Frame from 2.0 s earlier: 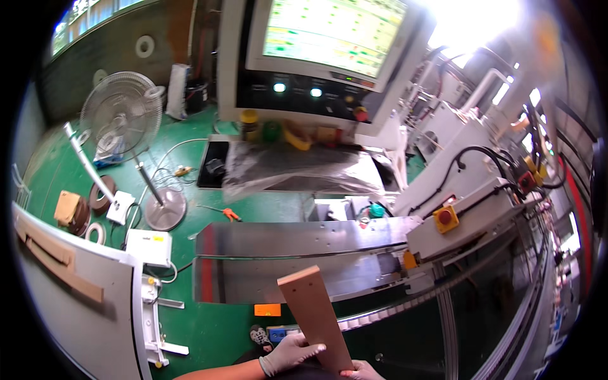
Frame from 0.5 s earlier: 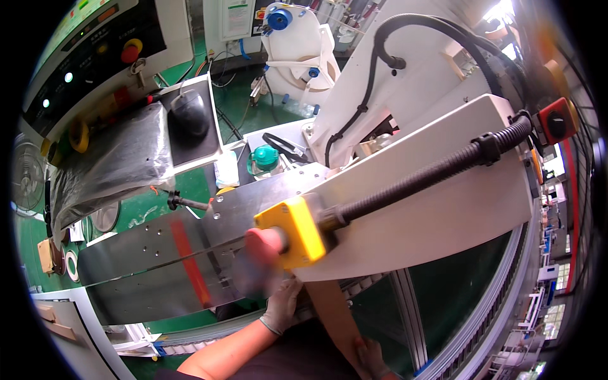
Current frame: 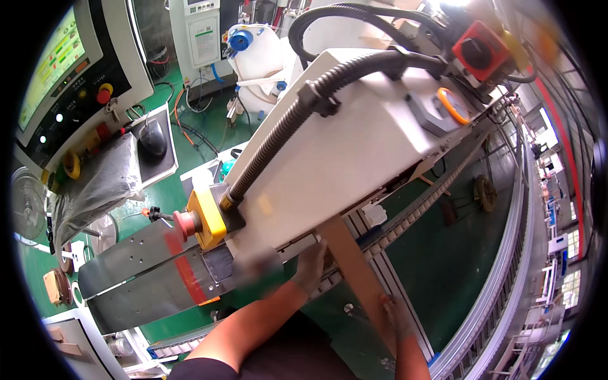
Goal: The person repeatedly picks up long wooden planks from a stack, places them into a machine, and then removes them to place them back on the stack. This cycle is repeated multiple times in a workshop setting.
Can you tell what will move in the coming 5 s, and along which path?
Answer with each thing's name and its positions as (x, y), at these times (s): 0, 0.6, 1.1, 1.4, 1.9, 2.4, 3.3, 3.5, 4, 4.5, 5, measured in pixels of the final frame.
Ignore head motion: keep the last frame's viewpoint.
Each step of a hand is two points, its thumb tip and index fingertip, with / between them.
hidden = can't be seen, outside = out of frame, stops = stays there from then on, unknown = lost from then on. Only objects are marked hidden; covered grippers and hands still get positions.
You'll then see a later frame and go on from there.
left hand: (322, 241)/(329, 243) (233, 326)/(220, 311) (168, 349)/(157, 337) (134, 379)/(127, 378) outside outside (76, 341)/(82, 350) (78, 342)/(84, 350) (96, 351)/(100, 355) outside/(115, 379) outside
right hand: (383, 302)/(386, 295) (242, 322)/(242, 313) (177, 342)/(178, 331) (161, 350)/(158, 338) (126, 367)/(126, 361) (66, 326)/(66, 323) (65, 333)/(62, 322) (66, 333)/(63, 322) (75, 341)/(70, 330) (73, 343)/(66, 336) outside

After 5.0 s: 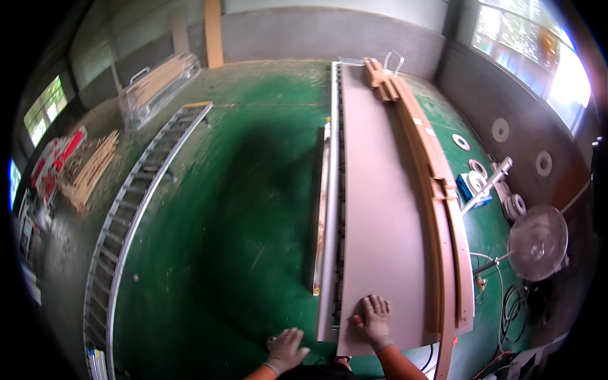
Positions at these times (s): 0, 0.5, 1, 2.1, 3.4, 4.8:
left hand: (306, 349)/(300, 333) (193, 343)/(189, 350) (232, 225)/(231, 226) (291, 108)/(290, 111) (367, 56)/(370, 58) (376, 79)/(376, 83)
right hand: (356, 316)/(367, 299) (360, 273)/(376, 265) (366, 210)/(381, 209) (390, 127)/(392, 131) (373, 121)/(377, 128) (356, 70)/(352, 77)

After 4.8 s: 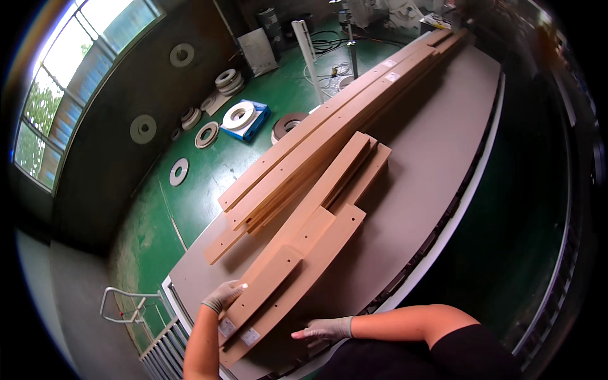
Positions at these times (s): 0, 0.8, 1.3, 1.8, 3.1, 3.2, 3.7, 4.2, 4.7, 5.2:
stack of short wooden planks: (302, 242) (317, 215) (312, 207) (308, 209) (321, 203) (324, 198) (328, 186) stops
labelled wooden plank: (299, 280) (308, 248) (293, 238) (290, 237) (304, 230) (305, 227) (312, 213) (307, 218) (361, 168) (438, 95)
left hand: (246, 285)/(249, 285) (267, 242)/(271, 244) (261, 221)/(267, 225) (275, 208)/(280, 215) (339, 217)/(329, 196) (344, 213)/(334, 192) (340, 179)/(324, 171) (332, 211)/(334, 218) (396, 162)/(399, 165) (441, 107)/(438, 109)
right hand: (292, 334)/(295, 335) (284, 274)/(285, 280) (271, 258)/(276, 262) (273, 251)/(285, 254) (395, 228)/(391, 226) (405, 224)/(401, 223) (499, 201)/(493, 206) (476, 119)/(476, 124) (436, 104)/(432, 109) (457, 84)/(451, 89)

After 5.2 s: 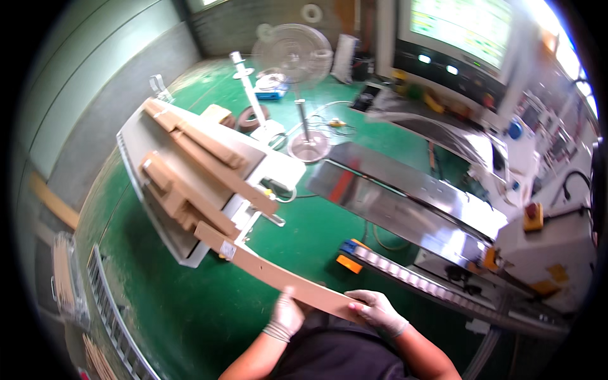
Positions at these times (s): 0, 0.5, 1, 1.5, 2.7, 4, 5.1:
stack of short wooden planks: (182, 198) (182, 198) (182, 198) (182, 198) (182, 198) (180, 205) (195, 190)
labelled wooden plank: (280, 277) (427, 303) (453, 287) (456, 299) hidden hidden hidden
left hand: (292, 286)/(306, 283) (417, 271)/(416, 268) (452, 270)/(443, 279) (460, 281)/(450, 290) (452, 308)/(450, 305) (205, 224)/(203, 227) (203, 220)/(193, 225)
right hand: (350, 306)/(348, 297) (421, 350)/(419, 353) (433, 334)/(422, 342) (432, 350)/(433, 351) (464, 306)/(470, 301) (414, 261)/(411, 268) (394, 261)/(401, 262)

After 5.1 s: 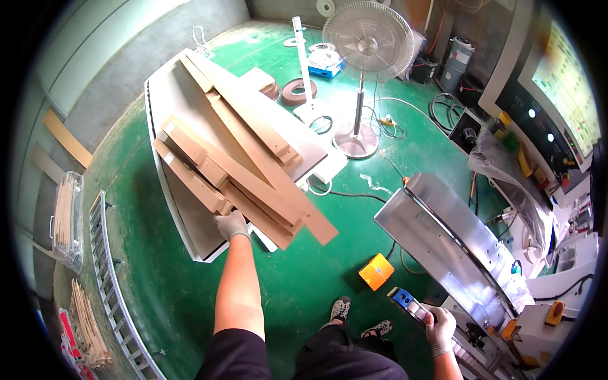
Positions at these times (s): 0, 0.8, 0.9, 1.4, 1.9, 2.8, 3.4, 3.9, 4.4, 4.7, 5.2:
narrow labelled wooden plank: (188, 177) (200, 189) (219, 219) (348, 302) (420, 339) (473, 338) (478, 368) (497, 377) outside hidden hidden
left hand: (232, 212)/(219, 214) (232, 228)/(239, 229) (253, 259)/(261, 259) (372, 343)/(374, 329) (394, 302)/(403, 293) (467, 323)/(457, 326) (477, 354)/(476, 350) (497, 363)/(496, 353) (456, 357)/(456, 349) (421, 324)/(420, 314) (221, 216)/(225, 220)
right hand: (426, 313)/(432, 314) (427, 313)/(432, 311) (427, 311)/(433, 309) (377, 328)/(375, 316) (405, 371)/(401, 372) (427, 378)/outside outside outside (476, 356)/(478, 354) (443, 349)/(446, 344) (428, 323)/(434, 319)

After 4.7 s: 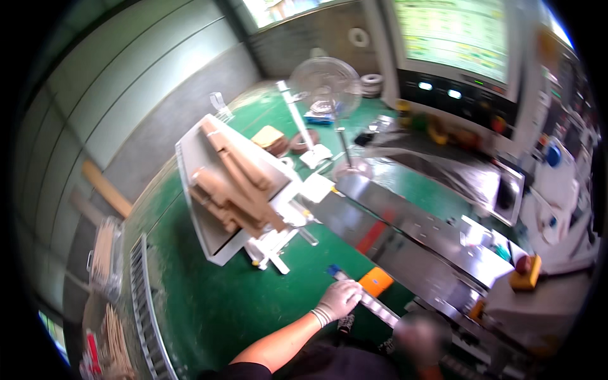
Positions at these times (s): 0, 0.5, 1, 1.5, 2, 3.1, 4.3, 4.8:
narrow labelled wooden plank: (211, 207) (211, 207) (211, 207) (206, 210) (223, 240) (372, 315) (461, 330) outside
left hand: (360, 299)/(360, 291) (224, 231)/(228, 235) (220, 221)/(226, 228) (223, 221)/(219, 224) (270, 282)/(277, 284) (385, 292)/(391, 289) (451, 323)/(442, 329) (474, 353)/(477, 351)
right hand: (406, 335)/(412, 330) (380, 304)/(387, 301) (381, 305)/(389, 302) (377, 299)/(388, 300) (316, 284)/(319, 274) (362, 363)/(360, 366) outside outside

